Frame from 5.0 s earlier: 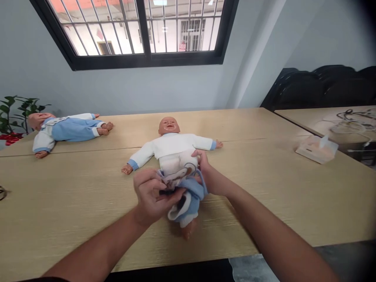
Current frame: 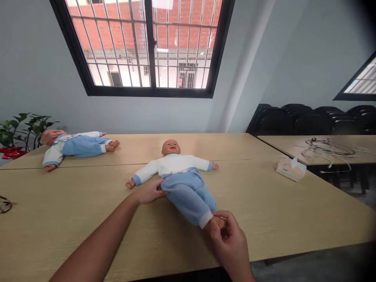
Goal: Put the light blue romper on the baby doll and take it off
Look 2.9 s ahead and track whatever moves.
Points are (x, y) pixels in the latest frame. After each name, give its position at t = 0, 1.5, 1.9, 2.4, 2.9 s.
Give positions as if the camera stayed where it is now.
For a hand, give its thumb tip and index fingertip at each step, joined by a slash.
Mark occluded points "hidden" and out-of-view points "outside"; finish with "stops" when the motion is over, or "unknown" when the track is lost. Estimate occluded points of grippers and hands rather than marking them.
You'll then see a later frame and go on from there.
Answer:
baby doll in white shirt: (179, 176) (180, 182) (181, 182) (176, 183) (170, 185)
light blue romper: (187, 194) (180, 199) (181, 198) (172, 203) (165, 204)
left hand: (172, 189)/(169, 189) (160, 185)/(155, 180) (205, 274)/(208, 256) (172, 258)/(178, 259) (151, 260)/(157, 252)
right hand: (212, 220)/(212, 217) (156, 267)/(159, 264) (206, 199)/(205, 194) (188, 204)/(186, 199) (186, 207)/(185, 204)

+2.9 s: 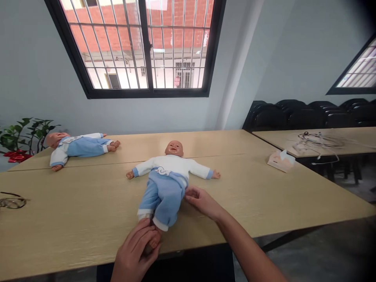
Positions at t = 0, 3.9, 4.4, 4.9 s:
light blue romper: (164, 194) hidden (172, 187) (170, 188)
left hand: (153, 240)/(158, 233) (171, 212)/(176, 201) (180, 236)/(186, 233) (174, 247)/(184, 233)

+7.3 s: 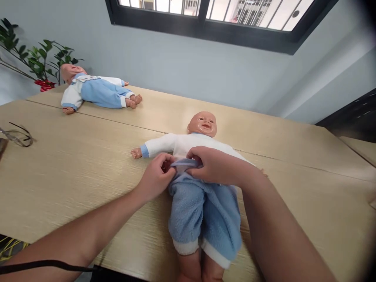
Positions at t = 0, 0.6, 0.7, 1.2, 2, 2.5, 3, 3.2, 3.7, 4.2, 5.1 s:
baby doll in white shirt: (203, 176) (203, 176) (203, 176) (203, 176) (197, 173) (211, 183) (211, 190) (211, 190) (213, 188) (210, 187) (214, 188)
light blue romper: (204, 205) (203, 205) (203, 206) (203, 204) (199, 200) (207, 210) (210, 219) (209, 220) (209, 218) (206, 217) (215, 214)
left hand: (173, 169)/(175, 164) (173, 163)/(176, 157) (173, 163)/(175, 156) (173, 160)/(174, 157) (171, 158)/(175, 156) (169, 158)/(173, 156) (171, 156)/(172, 155) (171, 155)/(173, 155) (178, 163)/(171, 162) (178, 173)/(177, 173) (179, 179)/(183, 175)
right hand: (191, 168)/(191, 167) (196, 177)/(192, 171) (198, 179)/(193, 170) (192, 153)/(192, 156) (171, 139)/(154, 131) (200, 151)/(183, 151) (178, 153)/(178, 162) (176, 150)/(180, 158) (181, 149)/(190, 157) (169, 148)/(181, 152) (188, 137)/(197, 141)

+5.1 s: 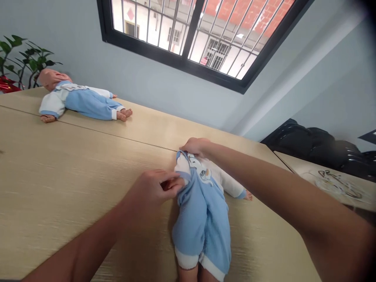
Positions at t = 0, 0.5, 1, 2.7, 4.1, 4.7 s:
baby doll in white shirt: (202, 190) (205, 189) (205, 188) (203, 200) (201, 195) (201, 193)
light blue romper: (202, 213) (201, 212) (203, 215) (204, 224) (201, 216) (201, 214)
left hand: (179, 184)/(180, 181) (171, 171)/(170, 167) (169, 172)/(168, 170) (208, 254)/(202, 253) (210, 173)/(216, 169) (221, 179)/(218, 181)
right hand: (178, 150)/(185, 153) (194, 150)/(198, 153) (192, 155)/(192, 162) (227, 189)/(224, 189) (245, 207)/(252, 191) (260, 193)/(267, 179)

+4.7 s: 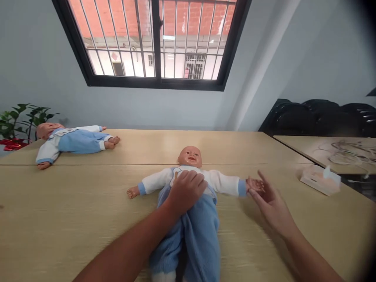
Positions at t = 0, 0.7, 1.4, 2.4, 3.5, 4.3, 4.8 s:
baby doll in white shirt: (189, 202) (188, 201) (190, 204) (191, 207) (191, 213) (199, 219) (198, 219)
light blue romper: (188, 226) (186, 226) (188, 230) (191, 232) (189, 238) (189, 242) (186, 244)
left hand: (203, 183)/(201, 186) (199, 180)/(197, 185) (216, 200)/(206, 179) (212, 201)/(211, 194) (208, 209)/(208, 201) (215, 217)/(218, 212) (231, 245)/(237, 248)
right hand: (248, 188)/(253, 170) (211, 182)/(194, 179) (210, 175)/(203, 179) (210, 185)/(212, 192) (221, 203)/(224, 207) (223, 178)/(224, 185) (212, 167)/(209, 172)

